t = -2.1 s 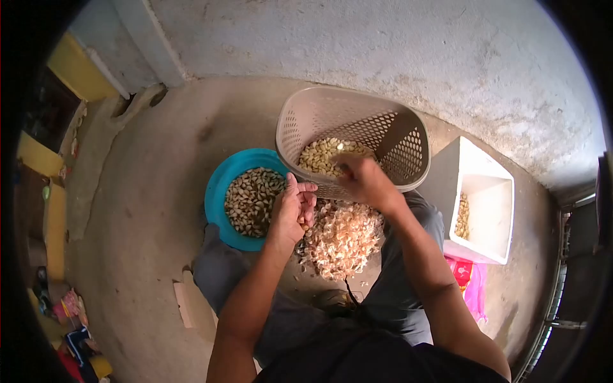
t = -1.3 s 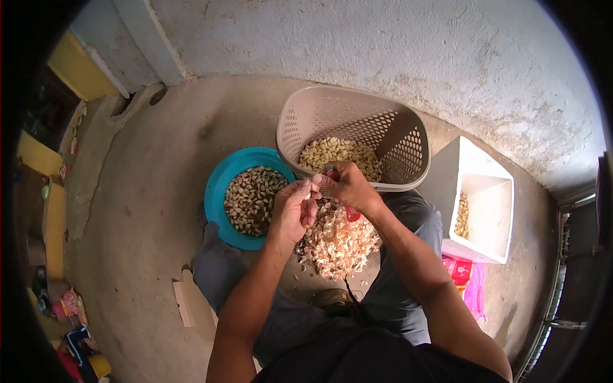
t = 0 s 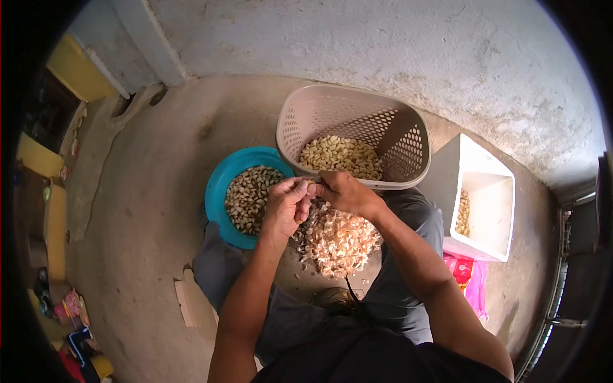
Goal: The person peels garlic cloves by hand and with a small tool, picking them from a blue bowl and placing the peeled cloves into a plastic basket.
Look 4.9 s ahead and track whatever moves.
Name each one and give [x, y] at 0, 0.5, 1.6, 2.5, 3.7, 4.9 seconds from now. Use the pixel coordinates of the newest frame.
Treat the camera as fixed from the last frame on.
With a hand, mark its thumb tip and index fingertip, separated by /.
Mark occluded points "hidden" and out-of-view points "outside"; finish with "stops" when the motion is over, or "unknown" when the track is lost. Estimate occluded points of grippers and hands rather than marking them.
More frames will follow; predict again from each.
small red-handled knife: hidden hidden [333, 179] [334, 206] [334, 211] hidden
left hand: [303, 180]/[310, 185] [296, 182]/[302, 182] [312, 185]/[316, 185] [308, 183]/[309, 189] [304, 190]/[305, 194] [309, 170]/[319, 172]
right hand: [311, 189]/[323, 187] [307, 201]/[316, 195] [319, 182]/[326, 181] [308, 182]/[312, 188] [311, 188]/[310, 195] [337, 174]/[334, 160]

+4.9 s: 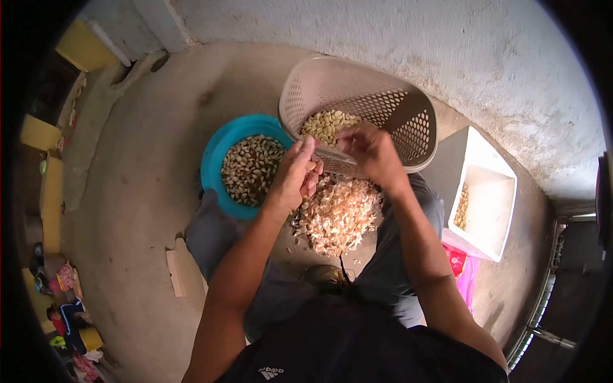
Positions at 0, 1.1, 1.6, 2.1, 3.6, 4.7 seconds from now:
small red-handled knife: hidden [334, 175] [338, 174] [333, 178] [353, 156] [339, 165]
garlic clove: [311, 166] [314, 147] [311, 151] [311, 149] hidden hidden
left hand: [312, 143]/[322, 147] [307, 146]/[312, 146] [306, 154]/[307, 152] [305, 151]/[309, 154] [328, 166]/[324, 170] [300, 148]/[308, 148]
right hand: [341, 150]/[338, 136] [315, 144]/[313, 154] [318, 145]/[317, 147] [315, 144]/[316, 147] [337, 128]/[342, 127] [314, 155]/[318, 139]

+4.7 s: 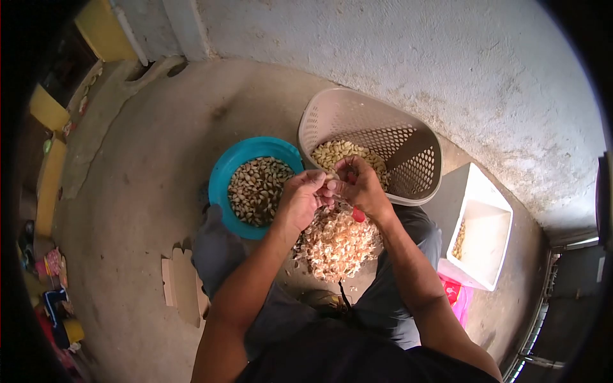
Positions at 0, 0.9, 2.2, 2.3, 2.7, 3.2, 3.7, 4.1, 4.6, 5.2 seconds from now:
small red-handled knife: [354, 194] [329, 194] hidden hidden hidden hidden hidden [354, 194] [354, 199] [352, 199]
left hand: [320, 175]/[327, 176] [319, 183]/[319, 189] [323, 184]/[327, 176] [323, 183]/[327, 176] [324, 179]/[328, 176] [323, 181]/[326, 178] [314, 174]/[322, 175] [324, 177]/[329, 179] [329, 181]/[335, 179] [330, 184]/[332, 185]
right hand: [332, 183]/[337, 168] [327, 176]/[324, 172] [329, 188]/[340, 184] [329, 189]/[339, 185] [329, 185]/[339, 184] [326, 185]/[333, 189] [320, 202]/[325, 186] [333, 184]/[334, 181] [340, 174]/[337, 176] [339, 176]/[335, 174]

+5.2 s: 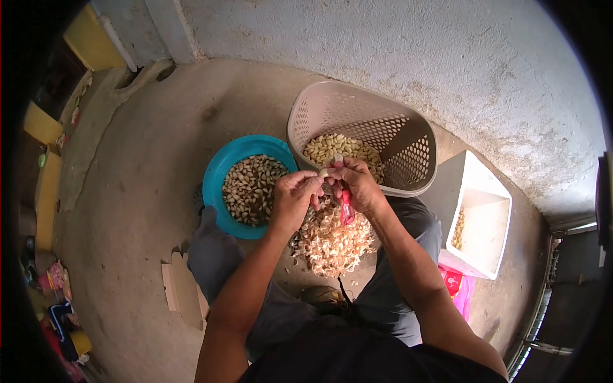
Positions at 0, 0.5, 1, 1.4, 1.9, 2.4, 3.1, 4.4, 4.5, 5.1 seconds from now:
small red-handled knife: [344, 194] [338, 176] [349, 214] [339, 210] [329, 179] [331, 180] [342, 196] stops
left hand: [320, 179]/[323, 181] [321, 186]/[321, 185] [313, 182]/[317, 186] [308, 182]/[311, 181] [311, 175]/[315, 178] [317, 178]/[319, 182] stops
right hand: [330, 171]/[326, 170] [332, 184]/[332, 179] [321, 183]/[323, 183] [321, 178]/[318, 179] [323, 185]/[325, 178] [321, 185]/[325, 178] [322, 179]/[321, 177] stops

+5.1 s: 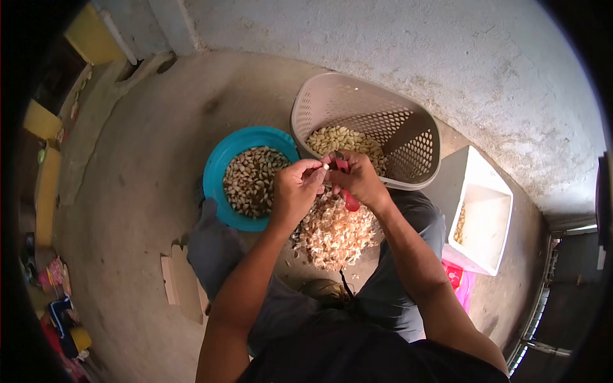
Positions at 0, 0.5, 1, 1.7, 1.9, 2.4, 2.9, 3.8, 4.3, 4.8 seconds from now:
right hand: [326, 172]/[325, 167] [330, 170]/[327, 164] [328, 168]/[323, 163] [330, 167]/[325, 167] [328, 167]/[324, 167] [336, 160]/[327, 156] [330, 167]/[328, 164] [335, 163]/[333, 158] [329, 166]/[331, 162] [339, 161]/[334, 160]

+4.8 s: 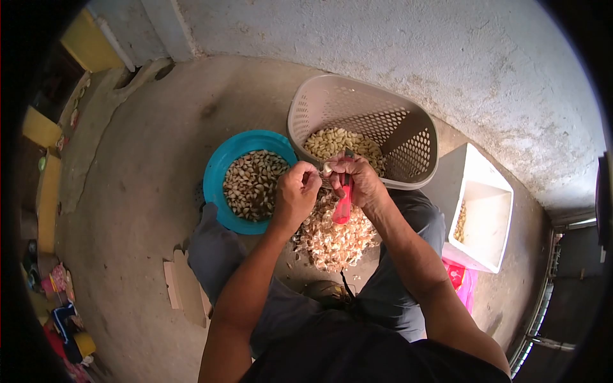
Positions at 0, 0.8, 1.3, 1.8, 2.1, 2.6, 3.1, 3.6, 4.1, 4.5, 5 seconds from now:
small red-handled knife: [345, 191] [344, 189] [344, 192] [353, 186] [376, 182] [383, 182] [387, 180] [385, 182] [357, 205] [354, 209] [353, 210]
garlic clove: [328, 169] [324, 169] [322, 170] [335, 156] [361, 146] [368, 147] [371, 147] hidden hidden hidden hidden
left hand: [316, 176]/[314, 176] [320, 176]/[318, 176] [315, 175]/[314, 177] [318, 179]/[320, 179] [333, 222]/[343, 212] [347, 215]/[357, 200] [341, 197]/[349, 182] [316, 200]/[316, 192] [265, 178]/[254, 162] [260, 183]/[262, 181] [268, 183]/[249, 165]
right hand: [335, 163]/[330, 162] [327, 168]/[329, 165] [323, 168]/[321, 174] [345, 150]/[336, 158] [372, 142]/[362, 150] [374, 142]/[367, 152] [377, 142]/[371, 151] [372, 147]/[372, 141] [330, 222]/[318, 212] [328, 229]/[316, 218] [324, 227]/[315, 218]

